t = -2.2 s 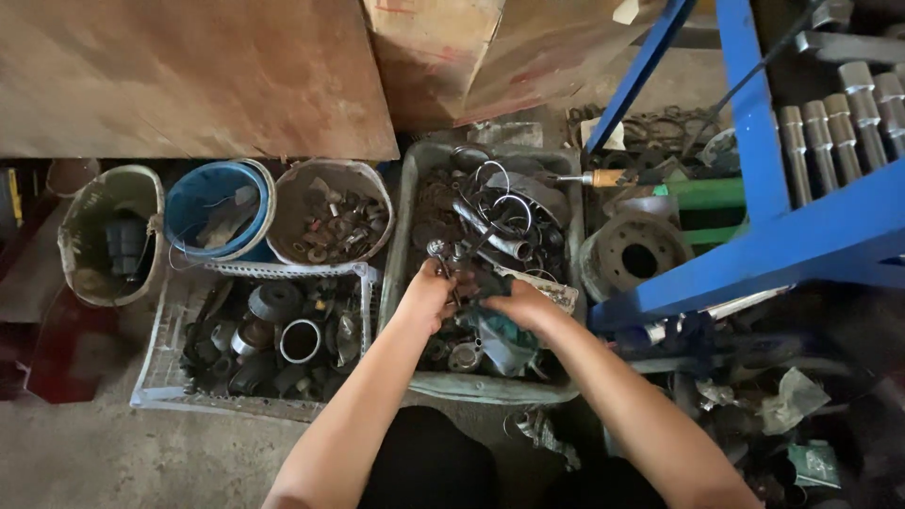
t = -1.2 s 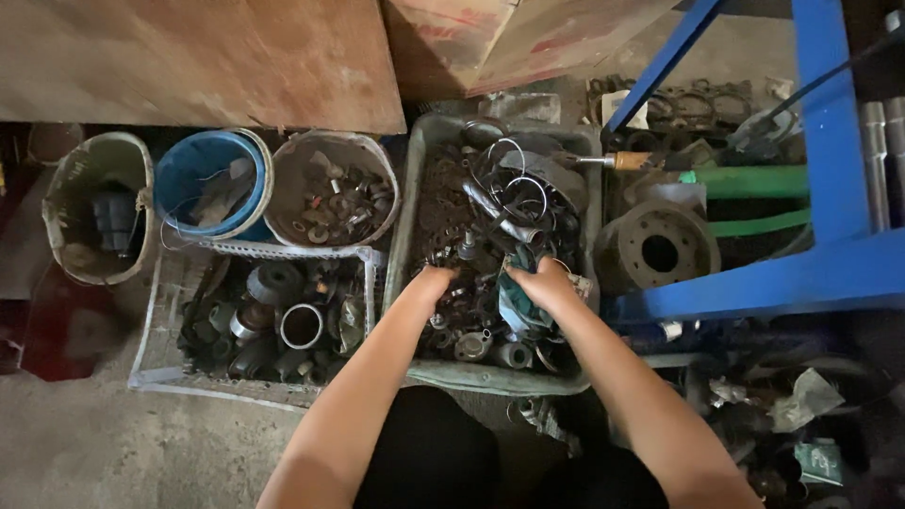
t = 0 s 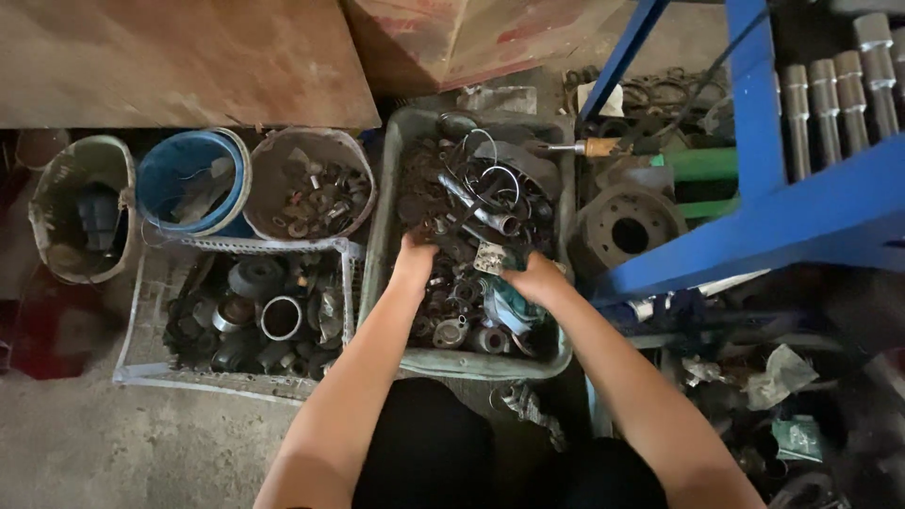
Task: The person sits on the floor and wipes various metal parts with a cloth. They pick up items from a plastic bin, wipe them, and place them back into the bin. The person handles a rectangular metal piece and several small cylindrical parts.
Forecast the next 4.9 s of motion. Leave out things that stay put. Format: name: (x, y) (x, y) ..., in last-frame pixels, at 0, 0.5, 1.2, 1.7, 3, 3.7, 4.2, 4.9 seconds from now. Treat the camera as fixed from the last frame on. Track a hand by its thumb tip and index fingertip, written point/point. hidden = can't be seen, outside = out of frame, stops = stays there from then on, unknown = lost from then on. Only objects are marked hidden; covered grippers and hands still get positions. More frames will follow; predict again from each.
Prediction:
grey and teal cloth: (509, 294) (528, 281) (523, 267) (551, 267) (480, 261) (530, 231) (471, 269) (533, 237)
flat cream rectangular metal piece: (498, 260) (498, 260) (509, 302) (525, 295) (408, 305) (456, 338) (450, 303) (486, 373)
shiny round metal fitting: (428, 229) (446, 238) stops
left hand: (436, 247)/(426, 227) (477, 310)/(466, 294) (493, 276)/(480, 232) (503, 266)/(499, 253) (436, 228)/(397, 190) (460, 235)/(491, 247) (428, 223)/(464, 220) (481, 248)/(505, 242)
right hand: (501, 274)/(524, 262) (517, 265)/(541, 253) (519, 266)/(520, 251) (542, 254)/(565, 239) (470, 286)/(481, 262) (513, 242)/(515, 217) (472, 287)/(459, 271) (519, 256)/(516, 224)

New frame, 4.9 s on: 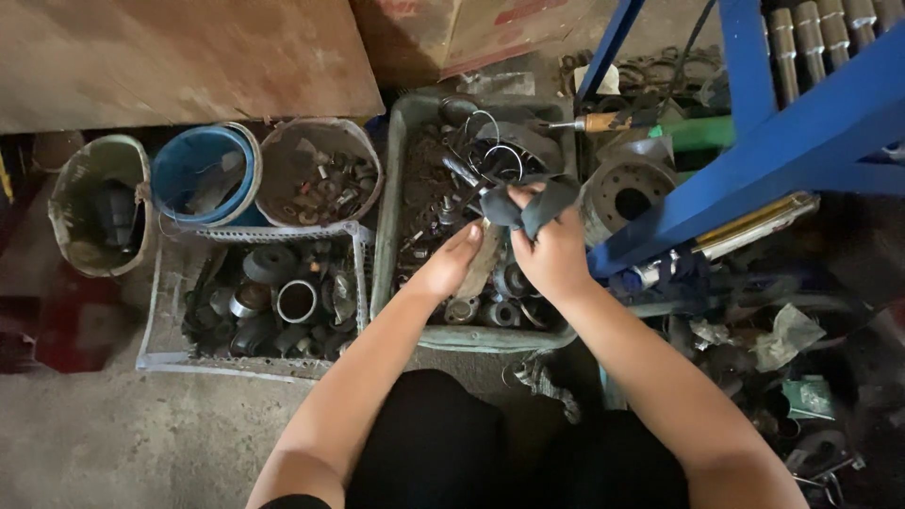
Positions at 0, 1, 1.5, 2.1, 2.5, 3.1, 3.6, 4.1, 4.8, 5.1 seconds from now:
grey and teal cloth: (527, 205) (533, 205) (471, 249) (509, 214) (462, 259) (493, 222) (465, 254) (476, 234) (507, 212) (480, 228)
flat cream rectangular metal piece: (482, 256) (482, 253) (453, 210) (477, 235) (439, 208) (473, 226) (453, 210) (458, 222) (472, 258) (459, 223)
left hand: (479, 225)/(502, 219) (475, 223)/(501, 219) (430, 203)/(458, 194) (457, 215)/(486, 218) (416, 199)/(447, 188) (453, 210)/(484, 211) (431, 206)/(462, 207) (443, 212)/(468, 206) (468, 224)/(493, 219) (446, 214)/(469, 211)
right hand: (515, 225)/(510, 192) (518, 218)/(525, 197) (477, 275)/(455, 243) (503, 232)/(504, 213) (474, 287)/(452, 254) (485, 248)/(476, 225) (473, 272)/(456, 244) (472, 257)/(465, 238) (504, 221)/(503, 199) (478, 252)/(470, 226)

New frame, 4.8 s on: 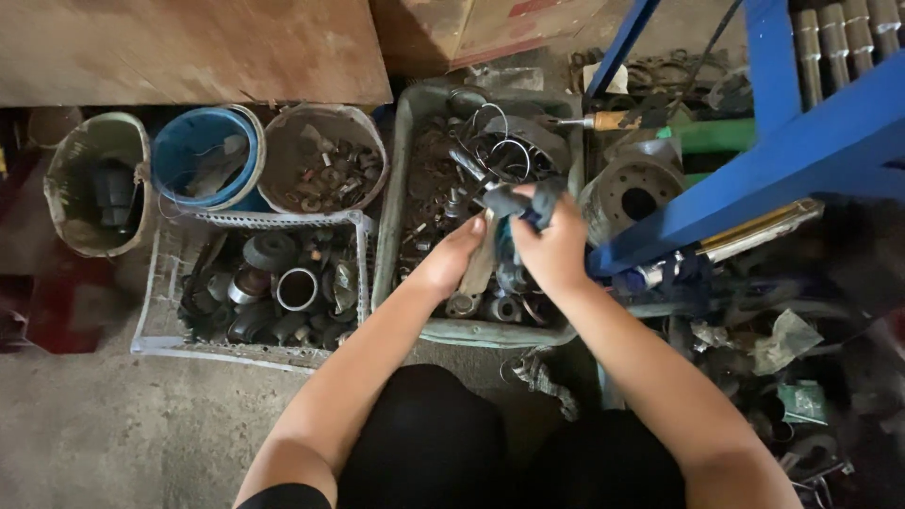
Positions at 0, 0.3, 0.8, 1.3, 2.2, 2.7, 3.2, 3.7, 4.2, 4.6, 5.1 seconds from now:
grey and teal cloth: (520, 206) (492, 222) (470, 249) (511, 213) (535, 207) (473, 262) (532, 209) (471, 258) (518, 216) (510, 215) (522, 215)
flat cream rectangular metal piece: (481, 252) (469, 216) (448, 200) (482, 239) (484, 252) (440, 202) (481, 254) (434, 207) (469, 249) (484, 231) (485, 233)
left hand: (479, 217)/(504, 213) (456, 206)/(479, 204) (425, 196)/(455, 188) (469, 213)/(496, 217) (481, 225)/(504, 229) (416, 195)/(450, 186) (476, 225)/(498, 229) (412, 199)/(443, 188) (476, 224)/(480, 204) (492, 239)/(490, 213) (496, 239)/(489, 200)
right hand: (517, 215)/(517, 193) (488, 246)/(481, 219) (478, 264)/(465, 236) (510, 228)/(504, 207) (532, 213)/(538, 191) (478, 281)/(462, 253) (525, 219)/(529, 197) (477, 273)/(464, 247) (512, 219)/(515, 204) (504, 236)/(500, 208) (513, 239)/(514, 213)

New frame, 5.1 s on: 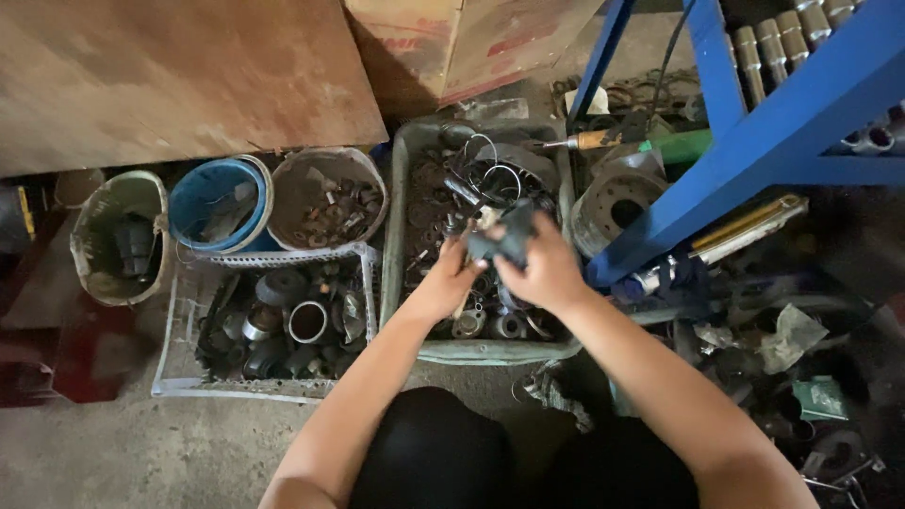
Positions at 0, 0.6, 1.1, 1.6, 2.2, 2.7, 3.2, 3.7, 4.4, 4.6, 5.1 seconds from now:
grey and teal cloth: (503, 238) (501, 243) (508, 248) (488, 291) (514, 251) (513, 242) (491, 256) (520, 234) (484, 280) (480, 275) (505, 274)
flat cream rectangular metal piece: (475, 259) (476, 256) (484, 249) (461, 227) (463, 242) (468, 248) (464, 244) (480, 254) (440, 229) (418, 228) (413, 255)
left hand: (485, 263)/(477, 227) (482, 258)/(474, 229) (449, 239)/(473, 218) (416, 225)/(438, 205) (454, 239)/(460, 225) (448, 240)/(473, 243) (444, 237)/(466, 236) (463, 243)/(483, 242) (415, 230)/(433, 223) (394, 229)/(405, 221) (411, 250)/(401, 237)
right hand: (498, 261)/(496, 236) (504, 267)/(498, 239) (502, 254)/(493, 230) (482, 298)/(473, 278) (513, 241)/(517, 223) (508, 237)/(511, 217) (492, 269)/(483, 241) (515, 237)/(516, 216) (477, 277)/(476, 262) (483, 290)/(478, 273) (498, 268)/(498, 249)

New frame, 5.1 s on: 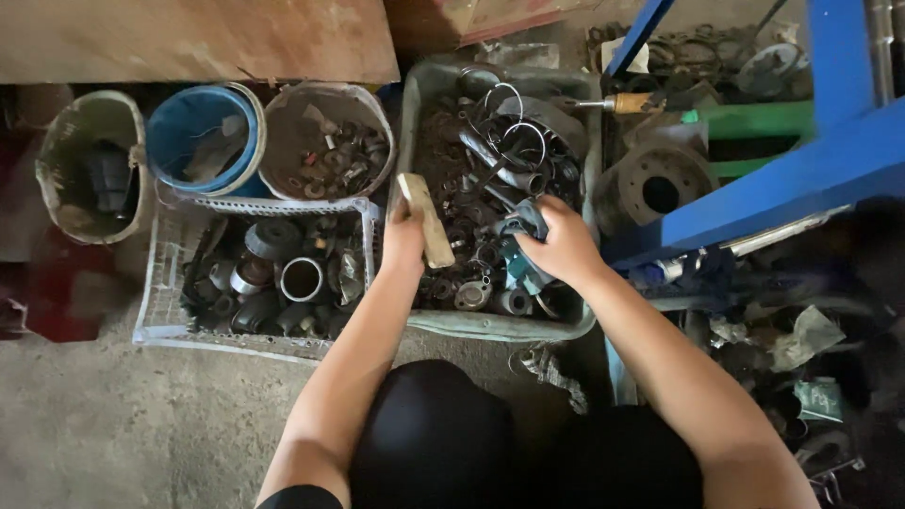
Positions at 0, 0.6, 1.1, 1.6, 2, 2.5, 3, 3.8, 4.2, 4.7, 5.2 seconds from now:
grey and teal cloth: (525, 243) (527, 247) (531, 277) (537, 275) (537, 272) (509, 240) (514, 235) (514, 210) (517, 226) (511, 231) (510, 230)
flat cream rectangular metal piece: (426, 221) (436, 212) (449, 194) stops
small dark cylindrical metal part: hidden hidden (475, 252) (472, 248) (472, 249) (471, 227) (476, 214) (476, 223) stops
left hand: (418, 205)/(407, 189) (445, 235)/(445, 223) (480, 262)/(474, 245) (476, 263)/(472, 253) (472, 262)/(472, 251) (466, 227)/(474, 216) (473, 216)/(485, 205) (478, 215)/(483, 196) (485, 226)/(491, 200) stops
right hand: (518, 236)/(519, 215) (528, 225)/(539, 215) (546, 278)/(544, 261) (544, 276)/(545, 259) (543, 272)/(544, 253) (504, 241)/(504, 201) (515, 223)/(519, 196) (524, 213)/(534, 188) (519, 225)/(523, 201) (515, 222)/(511, 205) (516, 215)/(512, 194)

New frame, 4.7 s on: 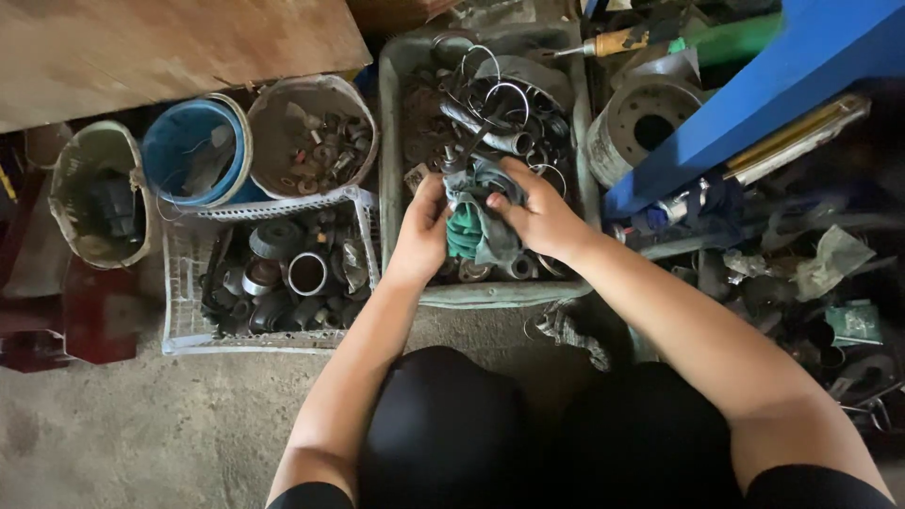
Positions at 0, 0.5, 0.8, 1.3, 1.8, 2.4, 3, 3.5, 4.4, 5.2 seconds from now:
grey and teal cloth: (482, 212) (482, 211) (487, 220) (482, 209) (472, 216) (492, 226) (482, 215) (472, 213) (481, 220) (502, 234)
left hand: (458, 205)/(462, 183) (456, 209)/(458, 182) (455, 220)/(461, 195) (462, 208)/(463, 185) (453, 206)/(456, 183) (461, 216)/(465, 200) (461, 212)/(463, 186) (457, 220)/(459, 194) (461, 219)/(457, 194) (477, 237)/(476, 217)

